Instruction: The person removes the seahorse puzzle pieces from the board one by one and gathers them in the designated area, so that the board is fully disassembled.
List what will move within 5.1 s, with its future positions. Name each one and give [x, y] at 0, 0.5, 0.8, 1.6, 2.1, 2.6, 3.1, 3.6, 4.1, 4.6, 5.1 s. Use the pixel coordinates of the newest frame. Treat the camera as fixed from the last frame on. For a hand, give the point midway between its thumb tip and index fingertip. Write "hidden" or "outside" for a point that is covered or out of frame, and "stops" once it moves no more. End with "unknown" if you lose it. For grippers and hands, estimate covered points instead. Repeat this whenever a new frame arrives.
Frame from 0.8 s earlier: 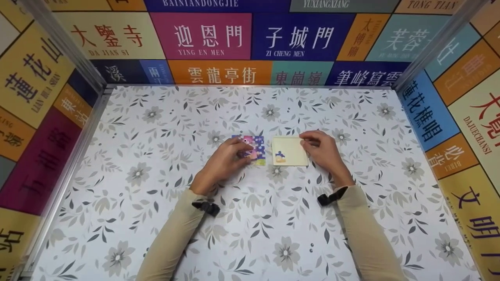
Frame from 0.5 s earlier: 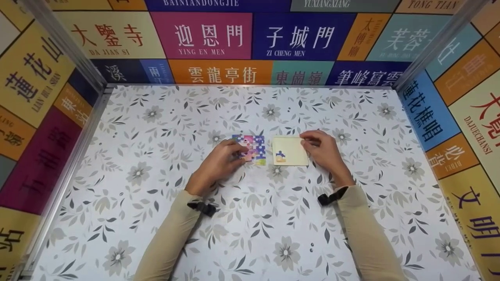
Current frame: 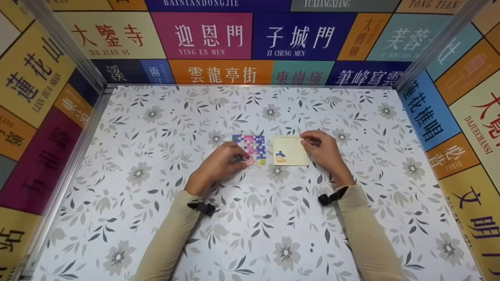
left hand: [254, 158] [253, 158] [259, 158] [286, 152] [290, 153] [290, 152] [288, 152] [289, 155] [290, 154] [291, 153] [285, 151]

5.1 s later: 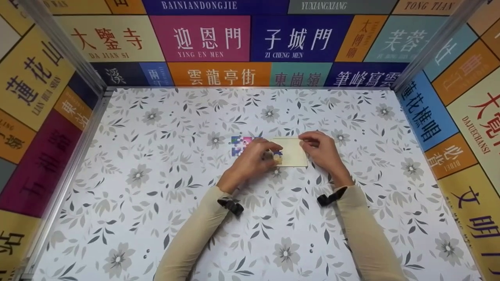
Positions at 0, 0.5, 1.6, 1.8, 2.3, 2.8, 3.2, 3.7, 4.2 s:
blue and yellow puzzle piece: [277, 158] [271, 158] [247, 159] [242, 159] [235, 160] stops
left hand: [284, 152] [278, 152] [255, 155] [250, 156] [242, 159] [242, 158] [239, 156] [239, 155] [233, 147]

